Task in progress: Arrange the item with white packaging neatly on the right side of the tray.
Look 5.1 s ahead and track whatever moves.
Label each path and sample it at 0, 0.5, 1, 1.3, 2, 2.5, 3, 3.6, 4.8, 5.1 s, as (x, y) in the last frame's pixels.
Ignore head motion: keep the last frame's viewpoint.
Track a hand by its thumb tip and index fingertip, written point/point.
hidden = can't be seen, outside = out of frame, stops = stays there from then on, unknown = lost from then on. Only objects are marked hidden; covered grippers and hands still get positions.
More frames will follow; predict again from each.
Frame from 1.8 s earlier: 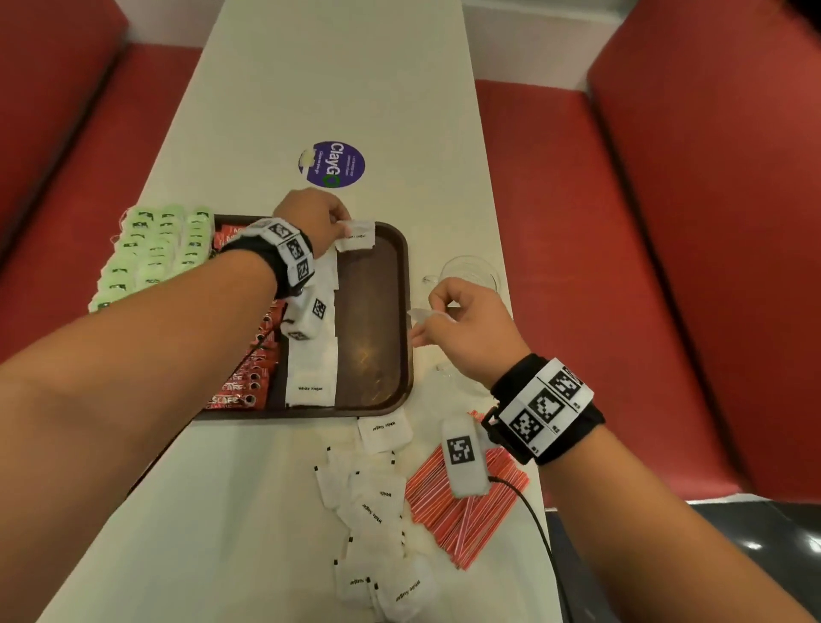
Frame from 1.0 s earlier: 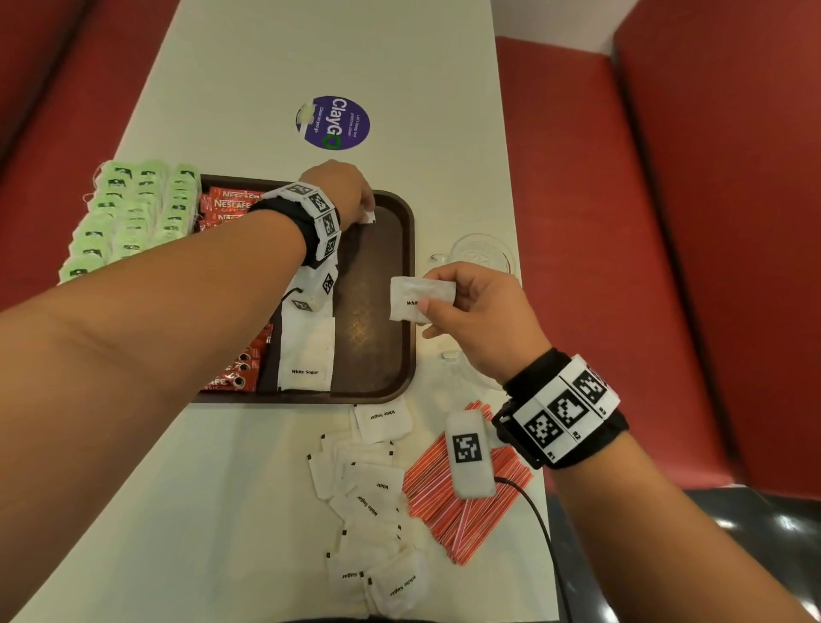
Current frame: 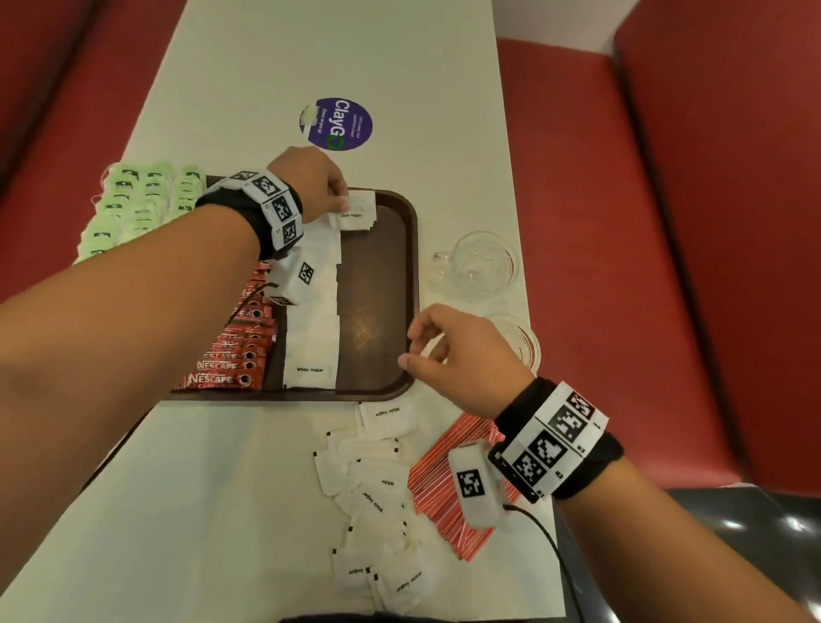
white sugar packet: hidden hidden hidden hidden (387, 400) (369, 370) (376, 344) (361, 218) (361, 222) hidden
white sugar packet: (389, 416) (389, 416) (386, 424) (392, 425) (403, 428) (386, 402) (387, 360) (410, 283) (412, 265) (390, 256)
left hand: (348, 201)/(340, 198) (357, 204)/(350, 190) (376, 336)/(368, 335) (373, 425)/(364, 417) (391, 419)/(394, 410) (368, 391)/(367, 362) (352, 342)/(350, 345) (349, 205)/(351, 204) (426, 182)/(415, 201) (389, 243)/(388, 241)
right hand: (399, 354)/(410, 337) (391, 416)/(422, 390) (378, 430)/(413, 414) (401, 421)/(421, 419) (399, 429)/(407, 401) (399, 385)/(409, 386) (401, 345)/(411, 349) (426, 282)/(438, 291) (434, 267)/(443, 277) (414, 278)/(415, 277)

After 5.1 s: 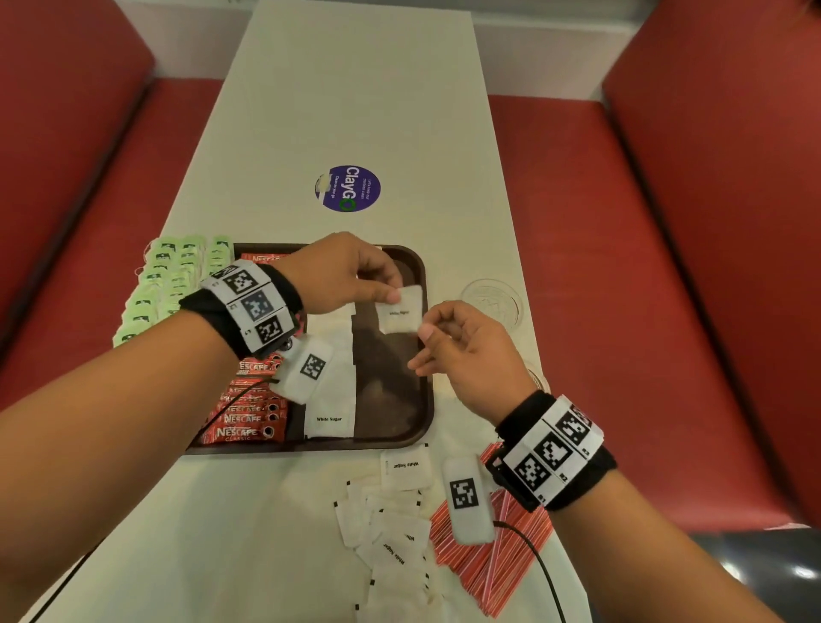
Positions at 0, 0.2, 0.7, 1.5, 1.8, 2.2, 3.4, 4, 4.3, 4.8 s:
white sugar packet: (399, 310) (375, 272) (371, 279) (366, 289) (366, 289) (366, 289) (366, 289) hidden hidden hidden
white sugar packet: hidden hidden hidden hidden hidden (408, 534) (397, 404) (370, 280) (368, 291) (375, 300)
white sugar packet: (405, 468) (405, 468) (405, 468) (414, 459) (413, 465) (417, 464) (433, 402) (442, 392) (439, 389) (416, 360)
left hand: (398, 297)/(397, 295) (372, 268)/(370, 266) (377, 259)/(373, 250) (402, 466)/(397, 461) (403, 533)/(405, 501) (424, 550)/(421, 506) (382, 393)/(384, 393) (354, 265)/(358, 265) (354, 273)/(358, 272) (398, 282)/(390, 283)
right hand: (422, 329)/(423, 328) (401, 383)/(402, 381) (405, 452)/(416, 437) (410, 474)/(432, 443) (417, 479)/(428, 450) (427, 476)/(421, 462) (413, 410)/(412, 394) (433, 394)/(439, 396) (429, 392)/(430, 392) (425, 367)/(423, 354)

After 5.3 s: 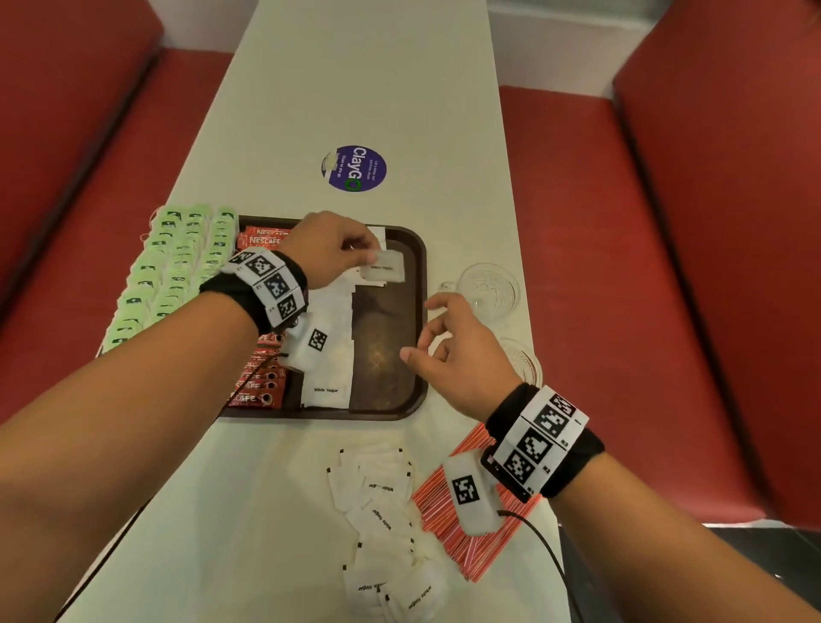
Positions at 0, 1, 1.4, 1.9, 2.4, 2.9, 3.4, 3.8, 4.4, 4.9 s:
white sugar packet: (382, 266) (377, 285) (377, 285) (377, 285) (377, 285) (377, 285) hidden hidden hidden hidden
white sugar packet: hidden hidden hidden hidden (356, 418) (358, 418) (376, 277) (375, 284) hidden hidden
white sugar packet: hidden hidden hidden hidden (405, 426) (398, 397) (414, 361) (413, 365) (415, 347) (413, 314)
left hand: (376, 256)/(377, 255) (384, 301)/(383, 292) (368, 456)/(366, 446) (363, 459)/(366, 454) (350, 397)/(378, 393) (378, 405)/(378, 374) (362, 268)/(368, 267) (366, 274)/(365, 267) (401, 273)/(378, 261) (405, 314)/(394, 315)
right hand: (404, 346)/(420, 310) (387, 469)/(388, 439) (377, 490)/(387, 461) (390, 484)/(398, 481) (418, 432)/(415, 442) (370, 407)/(388, 412) (406, 371)/(401, 363) (420, 374)/(407, 366) (408, 342)/(412, 335) (403, 312)/(410, 314)

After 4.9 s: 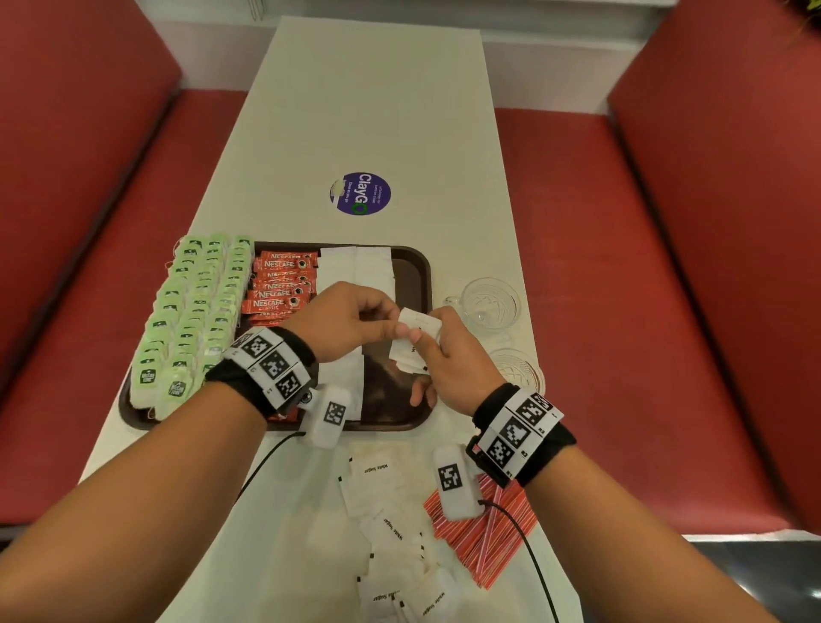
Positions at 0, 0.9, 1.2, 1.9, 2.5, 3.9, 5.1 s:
white sugar packet: (418, 328) (415, 309) (389, 291) (388, 310) (378, 319) hidden hidden
white sugar packet: (408, 355) (400, 335) (413, 336) (418, 335) (394, 297) (379, 327) (379, 327)
left hand: (411, 328)/(401, 329) (407, 296)/(409, 298) (382, 276)/(385, 277) (389, 315)/(389, 305) (385, 294)/(384, 293) (380, 416)/(378, 411) (386, 420)/(375, 430)
right hand: (409, 326)/(415, 328) (417, 329)/(414, 327) (415, 337)/(414, 351) (424, 337)/(416, 352) (403, 363)/(414, 343) (397, 468)/(410, 453) (414, 421)/(415, 419)

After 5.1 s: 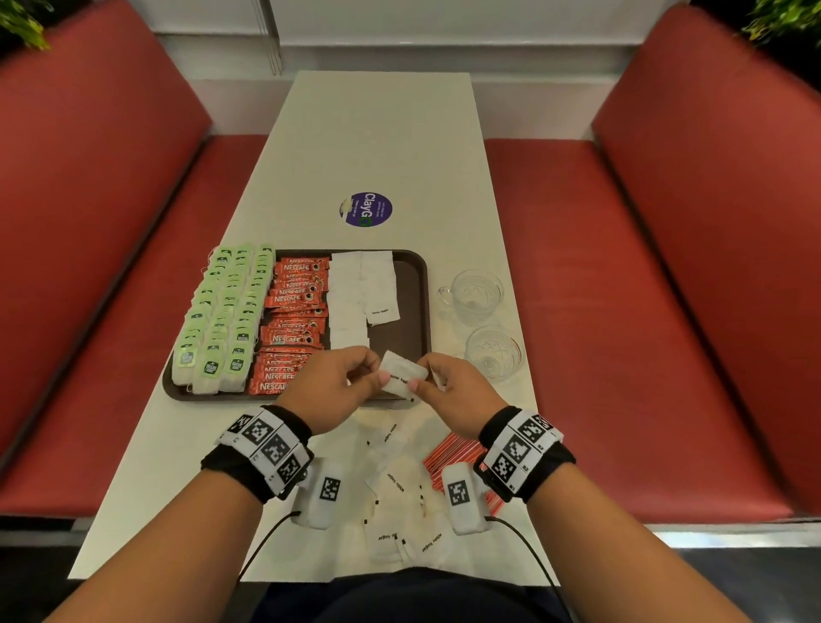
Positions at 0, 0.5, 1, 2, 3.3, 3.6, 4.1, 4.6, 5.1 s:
white sugar packet: (400, 374) (385, 317) (384, 316) hidden hidden hidden hidden hidden hidden
white sugar packet: (432, 376) (435, 358) (432, 352) (422, 324) (394, 323) (390, 325) (382, 328) stops
white sugar packet: hidden hidden hidden hidden hidden hidden (397, 476) (396, 451) (399, 384)
white sugar packet: hidden hidden hidden hidden (390, 435) (413, 413) (441, 431) (444, 425) (436, 382)
left hand: (386, 377)/(377, 385) (376, 314)/(373, 312) (379, 310)/(367, 298) (414, 321)/(413, 319) (403, 322)/(403, 310) (401, 331)/(401, 327) (396, 488)/(408, 459) (394, 452)/(378, 444) (407, 400)/(403, 388)
right hand: (410, 378)/(411, 379) (419, 354)/(431, 352) (433, 346)/(428, 349) (427, 332)/(435, 328) (393, 440)/(400, 428) (399, 425)/(411, 415) (438, 437)/(425, 418) (457, 421)/(457, 424) (409, 380)/(414, 387)

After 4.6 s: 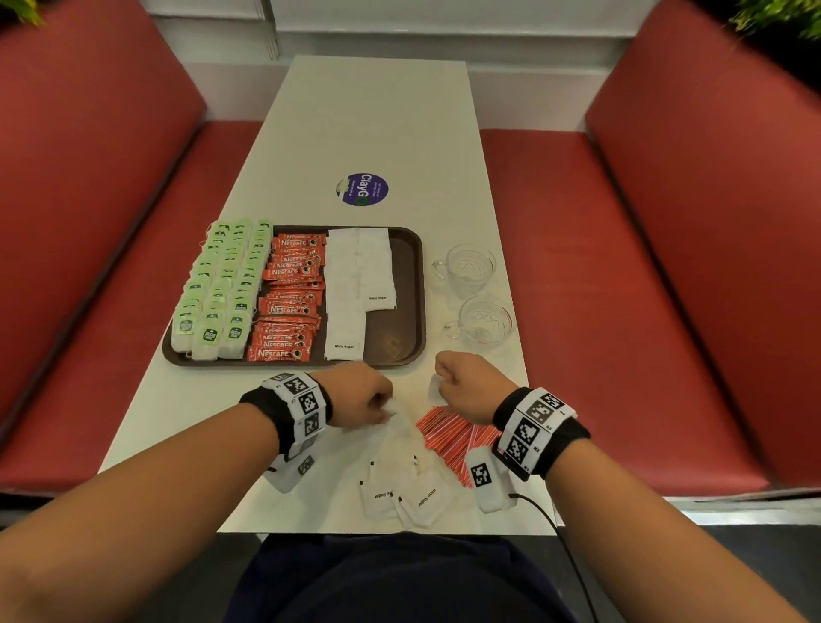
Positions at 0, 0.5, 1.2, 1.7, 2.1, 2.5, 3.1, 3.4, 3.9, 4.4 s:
white sugar packet: (391, 412) (395, 347) (385, 302) (387, 303) hidden hidden hidden hidden hidden hidden
white sugar packet: (437, 383) (430, 343) (425, 328) (422, 330) (420, 328) (414, 319) (383, 311) stops
small bunch of white sugar packets: (404, 493) (404, 493) (404, 493) (404, 493) (404, 493) (404, 493) (404, 493) (404, 493) (401, 490) (385, 450)
left hand: (389, 413)/(374, 406) (402, 360)/(398, 351) (381, 295)/(378, 292) (390, 293)/(386, 280) (405, 299)/(402, 295) (419, 328)/(421, 314) (382, 298)/(380, 299) (378, 306)/(375, 290) (394, 477)/(389, 441) (366, 465)/(372, 432)
right hand: (450, 383)/(450, 383) (405, 342)/(409, 350) (430, 327)/(421, 324) (426, 329)/(417, 327) (422, 318)/(422, 317) (418, 305)/(421, 310) (414, 393)/(418, 378) (410, 438)/(411, 402) (421, 514)/(418, 461) (401, 463)/(396, 426)

